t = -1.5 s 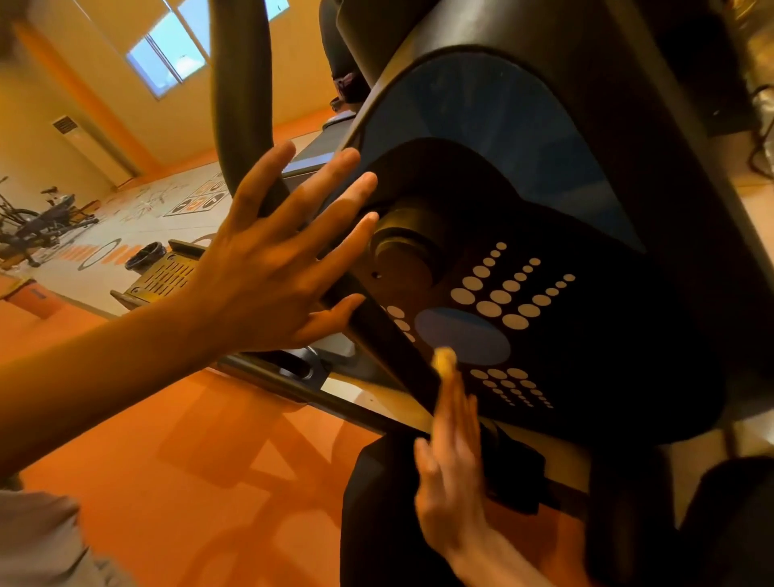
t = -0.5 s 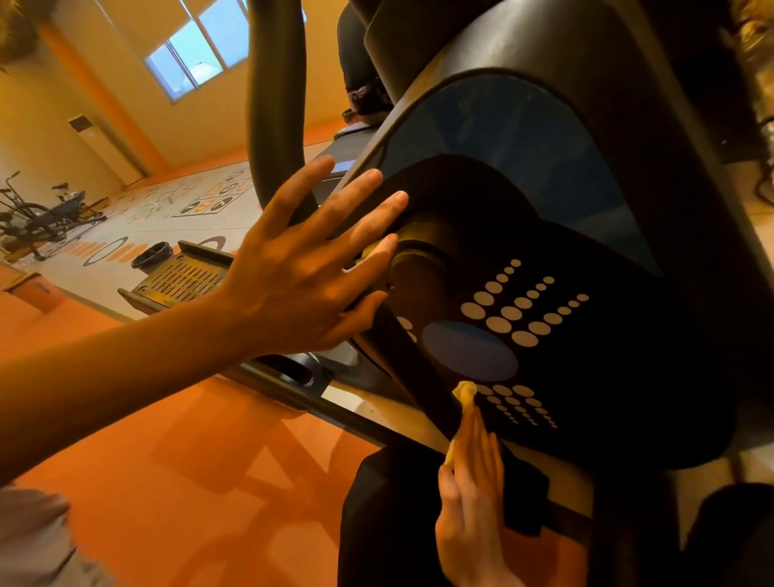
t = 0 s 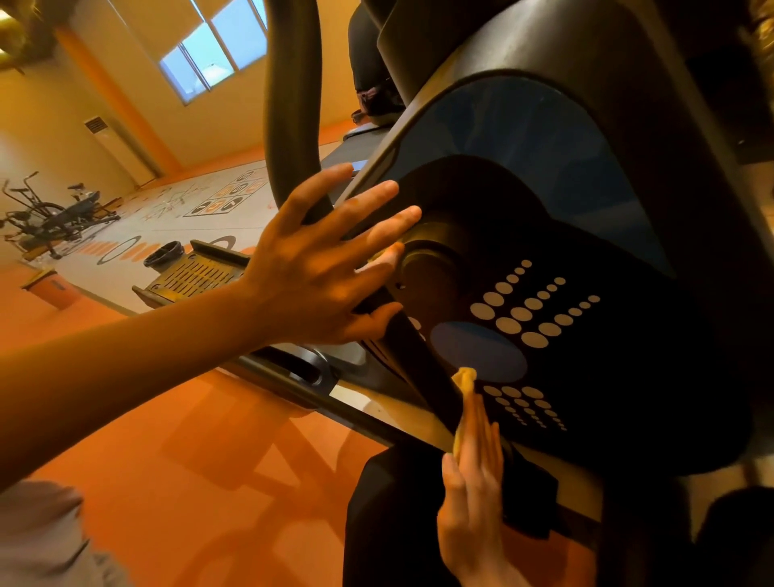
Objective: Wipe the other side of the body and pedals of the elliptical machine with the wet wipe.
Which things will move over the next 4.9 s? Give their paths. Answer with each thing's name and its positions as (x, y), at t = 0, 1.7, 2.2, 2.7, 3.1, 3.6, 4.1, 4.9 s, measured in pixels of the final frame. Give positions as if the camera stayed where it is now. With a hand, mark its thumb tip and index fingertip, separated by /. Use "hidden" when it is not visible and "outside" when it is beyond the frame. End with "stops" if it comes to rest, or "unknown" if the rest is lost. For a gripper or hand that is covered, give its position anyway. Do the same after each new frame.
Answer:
crumpled white wet wipe: (464, 385) (483, 415) (435, 336) (405, 291) (385, 285) (249, 60) (235, 25) (295, 233)
left hand: (402, 285)/(381, 232) (405, 282)/(397, 235) (409, 286)/(396, 236) (411, 269)/(400, 199) (379, 318)/(319, 278) (378, 325)/(325, 293) (412, 312)/(338, 286) (400, 315)/(333, 288)
right hand: (453, 444)/(474, 383) (464, 468)/(497, 419) (416, 444)/(419, 380) (397, 350)/(393, 310) (396, 335)/(380, 300) (303, 106)/(267, 52) (259, 68)/(267, 28) (319, 262)/(311, 217)

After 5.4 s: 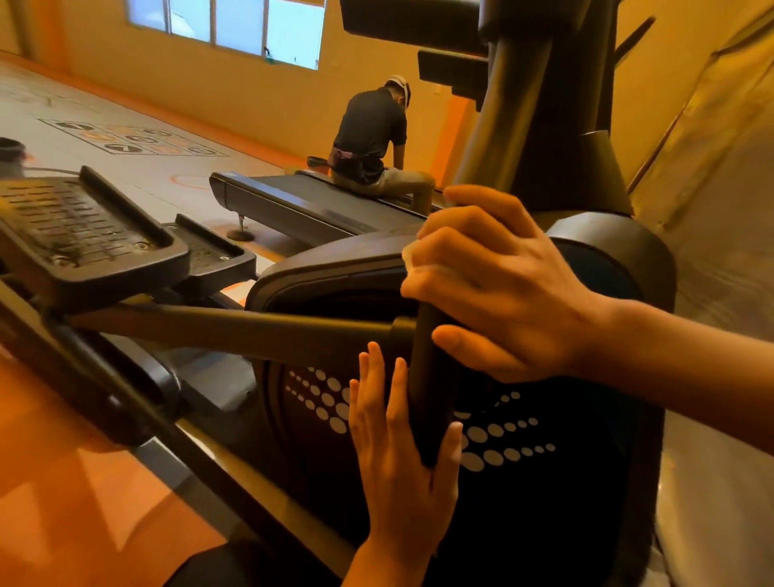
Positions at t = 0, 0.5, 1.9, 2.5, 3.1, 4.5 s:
crumpled white wet wipe: (410, 255) hidden hidden (112, 457) (281, 411) (464, 140)
left hand: (452, 403)/(399, 347) (280, 491)/(276, 439) outside outside/(24, 411) (285, 360)/(326, 330) (288, 397)/(353, 332)
right hand: (417, 298)/(412, 267) (264, 484)/(296, 449) (113, 493)/(131, 525) (99, 433)/(106, 466) (270, 386)/(294, 406) (459, 201)/(466, 132)

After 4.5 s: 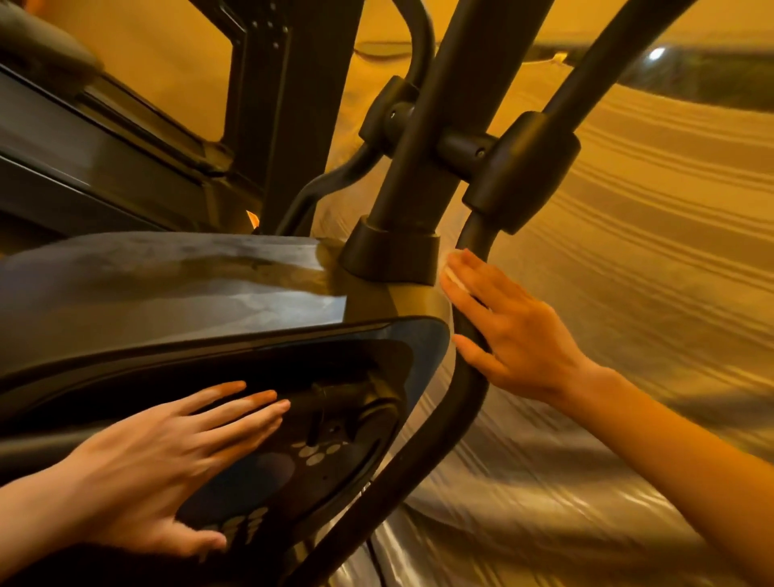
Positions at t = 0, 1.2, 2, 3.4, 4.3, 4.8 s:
crumpled white wet wipe: (451, 275) (432, 369) (341, 502) (293, 558) hidden hidden
left hand: (237, 527)/(275, 410) (229, 532)/(269, 410) (221, 542)/(273, 411) (221, 537)/(275, 412) (191, 577)/(221, 474) outside
right hand: (454, 328)/(448, 264) (423, 431)/(433, 380) (327, 579)/(343, 501) outside/(284, 584) outside outside

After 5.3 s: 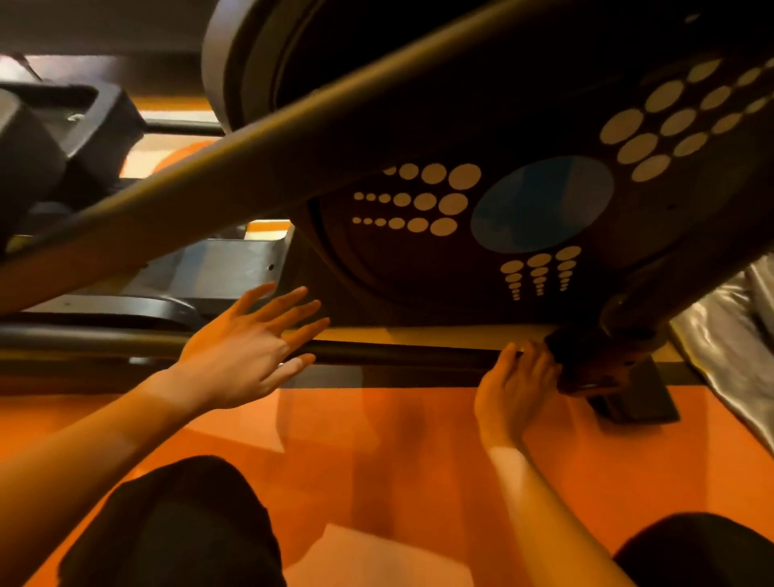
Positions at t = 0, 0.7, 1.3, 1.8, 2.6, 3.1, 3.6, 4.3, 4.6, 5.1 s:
crumpled white wet wipe: hidden hidden (413, 362) (424, 341) hidden hidden hidden hidden hidden hidden
left hand: (308, 355)/(313, 317) (309, 356)/(315, 319) (307, 364)/(324, 318) (310, 359)/(316, 321) (311, 356)/(310, 325) (313, 344)/(309, 331) (309, 347)/(308, 330) stops
right hand: (514, 346)/(516, 349) (483, 348)/(501, 336) (406, 381)/(425, 335) (431, 346)/(429, 336) (446, 355)/(468, 334) (502, 352)/(500, 351) (424, 355)/(436, 341) (434, 348)/(453, 336) (308, 354)/(335, 327) (306, 354)/(331, 325)

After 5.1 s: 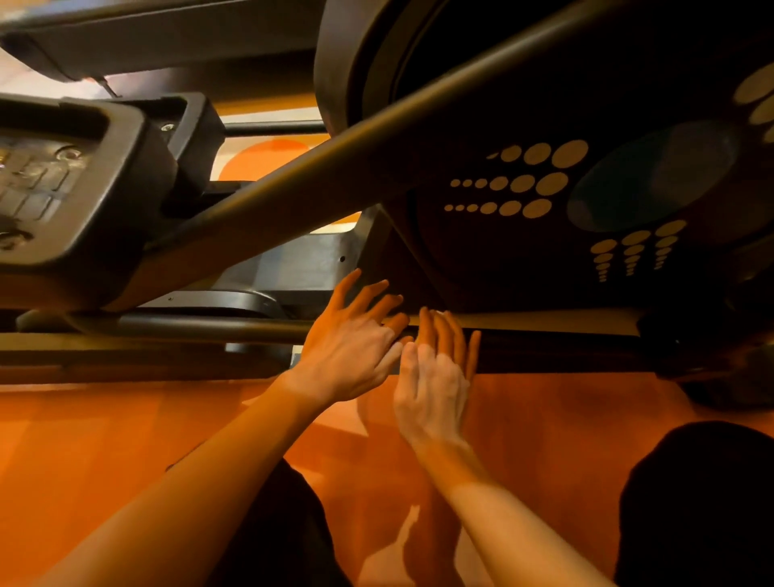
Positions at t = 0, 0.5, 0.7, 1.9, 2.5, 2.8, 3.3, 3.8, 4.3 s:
crumpled white wet wipe: hidden (417, 348) (413, 349) (317, 345) (360, 344) (151, 346) (358, 335) outside outside
left hand: (411, 337)/(398, 320) (249, 348)/(256, 305) (155, 294)/(170, 236) (132, 286)/(169, 247) (133, 278)/(166, 240) (130, 275)/(162, 241) (137, 244)/(168, 214) (486, 120)/outside (547, 120)/outside
right hand: (416, 339)/(428, 311) (403, 344)/(427, 315) (398, 342)/(427, 312) (283, 340)/(346, 311) (341, 346)/(386, 317) (127, 340)/(181, 301) (332, 324)/(367, 314) outside outside

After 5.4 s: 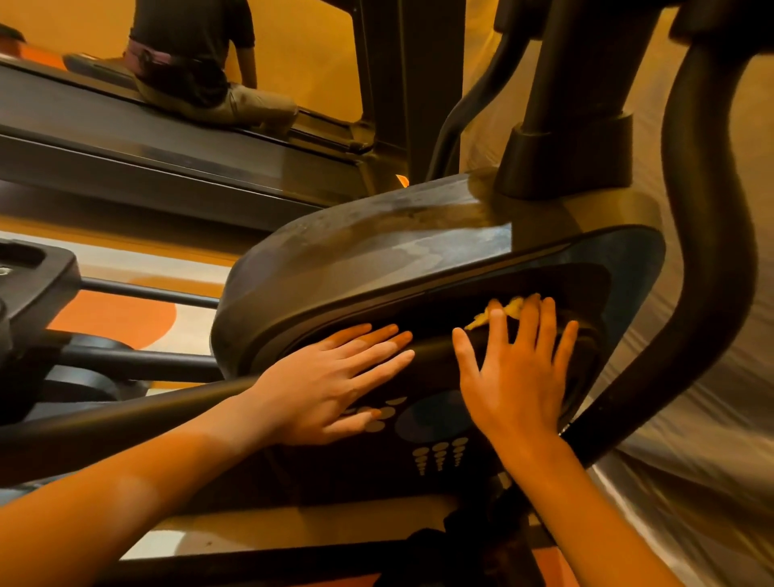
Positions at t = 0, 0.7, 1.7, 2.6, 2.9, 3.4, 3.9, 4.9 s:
crumpled white wet wipe: (505, 311) (545, 302) (504, 315) (460, 327) (322, 353) (313, 359) (410, 335) (437, 371)
left hand: (381, 403)/(408, 344) (380, 398)/(406, 344) (380, 399)/(405, 345) (248, 408)/(268, 338) (221, 406)/(238, 345) (223, 406)/(235, 348) (223, 410)/(244, 355) (225, 409)/(247, 365)
right hand: (464, 326)/(502, 306) (526, 305)/(563, 303) (516, 335)/(514, 311) (466, 342)/(459, 329) (331, 378)/(322, 352) (324, 371)/(316, 353) (411, 357)/(411, 332) (393, 389)/(430, 378)

